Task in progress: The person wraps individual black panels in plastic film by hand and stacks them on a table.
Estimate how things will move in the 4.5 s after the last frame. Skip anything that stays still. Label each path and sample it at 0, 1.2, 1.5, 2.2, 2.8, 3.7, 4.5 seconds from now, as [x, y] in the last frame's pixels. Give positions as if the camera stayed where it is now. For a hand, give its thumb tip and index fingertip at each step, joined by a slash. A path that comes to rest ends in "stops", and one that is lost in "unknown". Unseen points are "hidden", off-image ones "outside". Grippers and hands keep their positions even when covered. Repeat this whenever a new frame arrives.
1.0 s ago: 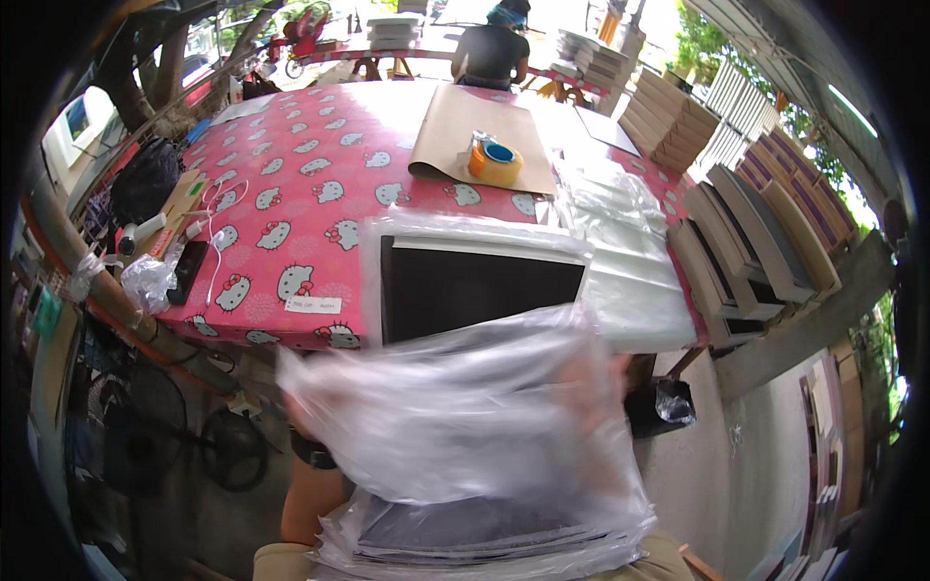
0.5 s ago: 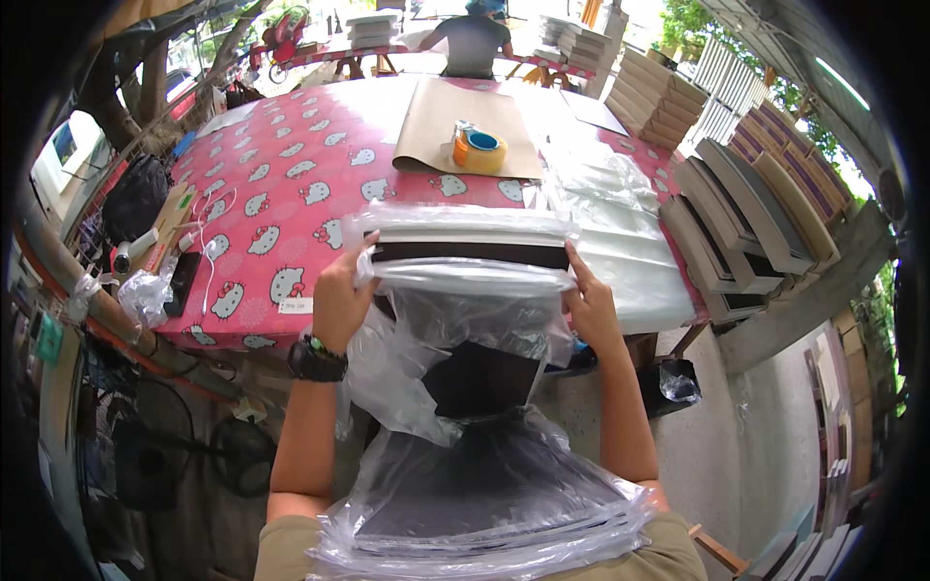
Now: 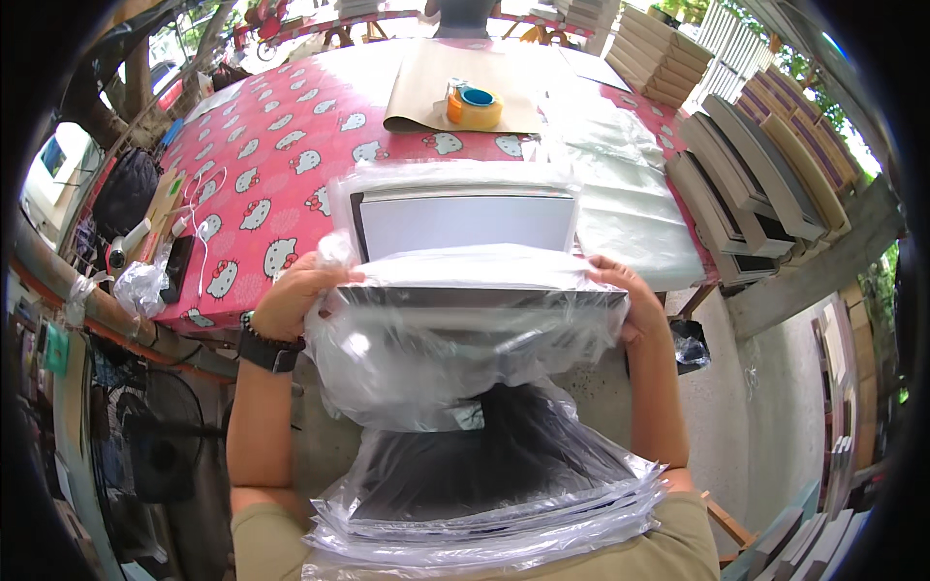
black panel with white back: [480, 341] [468, 356] [473, 442] [477, 445] [522, 447] stops
clear plastic film bags: [443, 341] [240, 379] [170, 363] [328, 340] [447, 336] [449, 343] [455, 363]
left hand: [349, 273]/[356, 278] [120, 343]/[109, 339] [100, 343]/[88, 323] [248, 280]/[270, 252] [461, 307]/[461, 291] [445, 290]/[444, 296] [451, 323]/[448, 330]
right hand: [596, 270]/[587, 264] [553, 367]/[546, 337] [551, 403]/[529, 399] [488, 406]/[481, 395] [479, 307]/[483, 299] [487, 293]/[488, 296] [477, 288]/[484, 293]

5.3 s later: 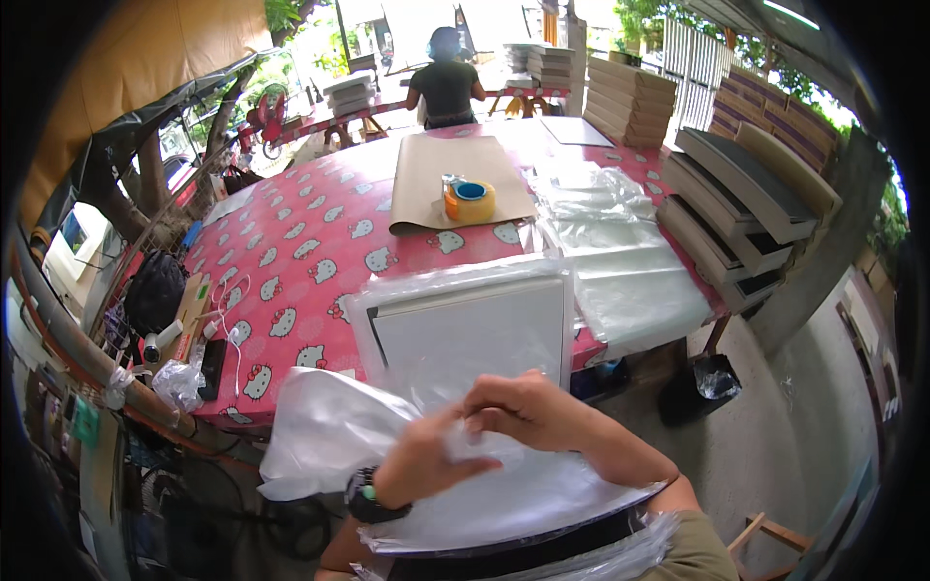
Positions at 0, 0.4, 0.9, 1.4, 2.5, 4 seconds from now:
black panel with white back: [472, 346] [472, 346] [472, 346] [469, 376] [504, 515] [494, 525]
clear plastic film bags: [356, 433] [489, 426] [503, 426] [454, 375] hidden [446, 406]
left hand: [490, 461]/[477, 420] [350, 429]/[386, 415] [363, 442]/[386, 431] [370, 341]/[360, 316] [411, 461]/[401, 450] [466, 379]/[467, 373]
right hand: [477, 415]/[477, 412] [646, 336]/[607, 336] [624, 369]/[603, 352] [575, 308]/[565, 293] [563, 419]/[568, 409] [486, 373]/[490, 380]

